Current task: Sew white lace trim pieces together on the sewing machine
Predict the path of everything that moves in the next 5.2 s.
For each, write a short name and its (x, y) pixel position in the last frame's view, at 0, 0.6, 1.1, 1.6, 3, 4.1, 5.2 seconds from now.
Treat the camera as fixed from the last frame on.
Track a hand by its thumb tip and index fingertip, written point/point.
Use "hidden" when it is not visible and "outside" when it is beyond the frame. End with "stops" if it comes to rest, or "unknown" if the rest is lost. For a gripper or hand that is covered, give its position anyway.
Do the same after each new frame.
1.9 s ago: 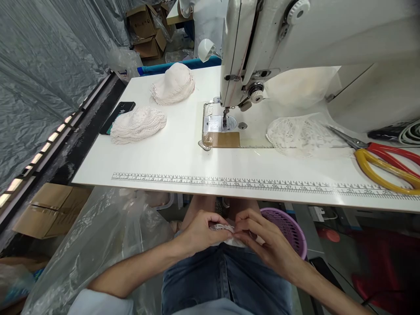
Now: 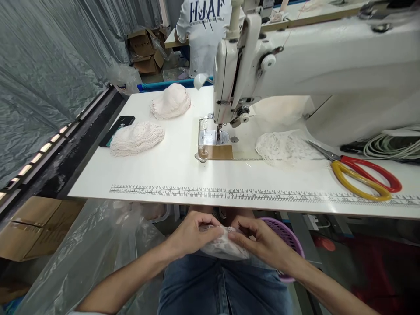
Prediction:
white lace piece: (224, 244) (214, 158) (211, 161) (213, 157) (209, 133) (186, 165) (207, 250)
left hand: (224, 231)/(225, 238) (221, 146)/(221, 150) (221, 144)/(219, 144) (218, 152)/(218, 148) (211, 145)/(209, 154) (195, 200)/(190, 174) (209, 257)/(198, 254)
right hand: (228, 234)/(237, 243) (243, 151)/(231, 152) (238, 152)/(223, 152) (232, 152)/(221, 152) (229, 150)/(221, 148) (201, 206)/(194, 175) (216, 257)/(218, 257)

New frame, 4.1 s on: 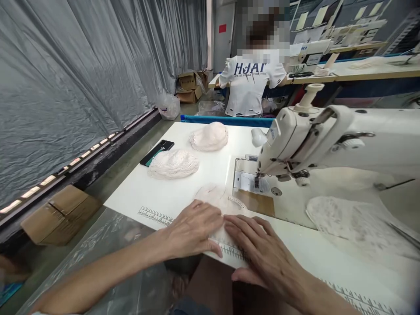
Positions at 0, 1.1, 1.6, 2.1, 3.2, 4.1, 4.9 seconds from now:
white lace piece: (220, 210) outside outside outside (233, 190) (230, 188) (235, 173)
left hand: (227, 263)/(224, 223) outside outside outside (249, 175)/(247, 175) (253, 193)/(260, 196) (253, 182)/(255, 186)
right hand: (233, 273)/(229, 226) outside outside outside (274, 202)/(254, 200) (281, 206)/(265, 208) (283, 202)/(262, 196)

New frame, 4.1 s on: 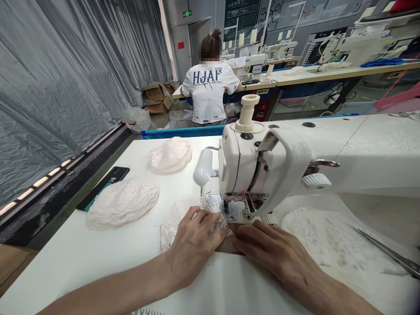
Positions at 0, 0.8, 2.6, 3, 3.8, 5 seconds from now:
white lace piece: (190, 227) (197, 202) (191, 200) (203, 220) (245, 291) hidden
stack of white lace pieces: (325, 243) (325, 243) (325, 243) (323, 238) (274, 263) (334, 251)
left hand: (218, 228)/(227, 229) (218, 210)/(221, 213) (208, 213)/(218, 202) unknown
right hand: (250, 245)/(234, 247) (252, 234)/(230, 227) (242, 258)/(234, 254) (323, 258)/(320, 259) outside/(286, 280) (217, 241)/(225, 256)

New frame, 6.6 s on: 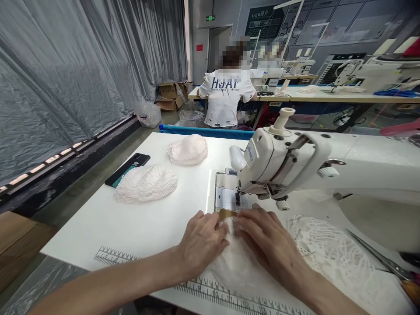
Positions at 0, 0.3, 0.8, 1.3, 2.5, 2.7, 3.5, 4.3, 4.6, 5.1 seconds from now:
white lace piece: (238, 255) (244, 247) (242, 223) (241, 219) (252, 220) (249, 220) (250, 221) (249, 213) (241, 202) (241, 198)
left hand: (222, 238)/(224, 231) (230, 228)/(231, 221) (237, 208)/(233, 204) (235, 206)/(232, 202) (252, 241)/(246, 235) (247, 236)/(246, 239) (243, 237)/(245, 244) (247, 238)/(244, 231) (243, 215)/(241, 211) (238, 210)/(241, 209)
right hand: (245, 225)/(236, 222) (249, 232)/(247, 222) (251, 212)/(250, 202) (249, 212)/(249, 203) (264, 238)/(254, 243) (266, 242)/(254, 247) (262, 253)/(253, 255) (256, 241)/(249, 225) (251, 220)/(246, 202) (252, 228)/(244, 211)

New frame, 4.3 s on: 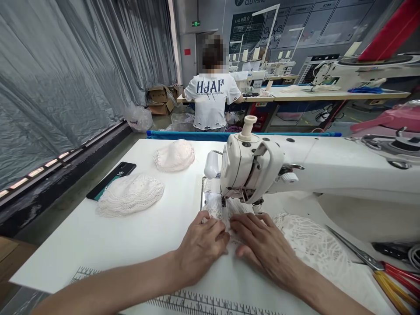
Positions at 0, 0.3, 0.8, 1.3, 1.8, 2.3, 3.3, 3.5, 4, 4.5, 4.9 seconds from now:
white lace piece: (231, 217) (225, 207) (224, 202) (223, 202) (222, 199) (214, 202) (195, 238) (199, 251) stops
left hand: (230, 243)/(228, 237) (227, 219)/(225, 215) (221, 215)/(225, 214) (219, 217)/(221, 221) (212, 214)/(220, 211) (202, 217)/(205, 226) (199, 268)/(190, 266) (217, 231)/(232, 230) (221, 224)/(213, 227) (215, 213)/(209, 215) (211, 213)/(210, 214)
right hand: (235, 247)/(232, 230) (233, 225)/(230, 206) (233, 233)/(228, 216) (232, 242)/(227, 223) (234, 235)/(228, 219) (232, 242)/(231, 219) (236, 251)/(228, 252) (241, 254)/(226, 252) (232, 251)/(223, 242) (236, 235)/(226, 235) (236, 230)/(224, 229)

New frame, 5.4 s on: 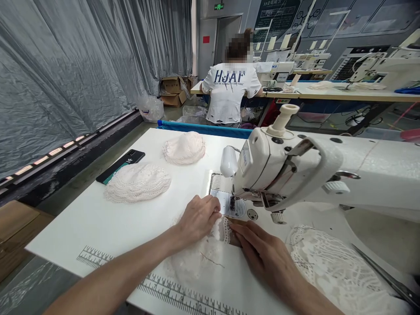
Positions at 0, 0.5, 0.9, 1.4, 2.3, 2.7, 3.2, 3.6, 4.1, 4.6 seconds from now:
white lace piece: (203, 249) (207, 251) (215, 226) (214, 212) (208, 196) (207, 195) (208, 192) (203, 188) (200, 195) (184, 265)
left hand: (220, 211)/(218, 212) (214, 210)/(226, 214) (218, 210)/(230, 213) (219, 200)/(228, 202) (232, 225)/(237, 222) (228, 222)/(235, 222) (227, 215)/(230, 219) (227, 213)/(234, 208) (190, 219)/(188, 208) outside/(186, 298)
right hand: (243, 235)/(229, 225) (243, 238)/(235, 230) (243, 238)/(237, 227) (240, 234)/(235, 219) (242, 237)/(236, 226) (241, 238)/(236, 224) (241, 238)/(236, 223) (245, 235)/(237, 223) (244, 251)/(232, 238) outside/(186, 295)

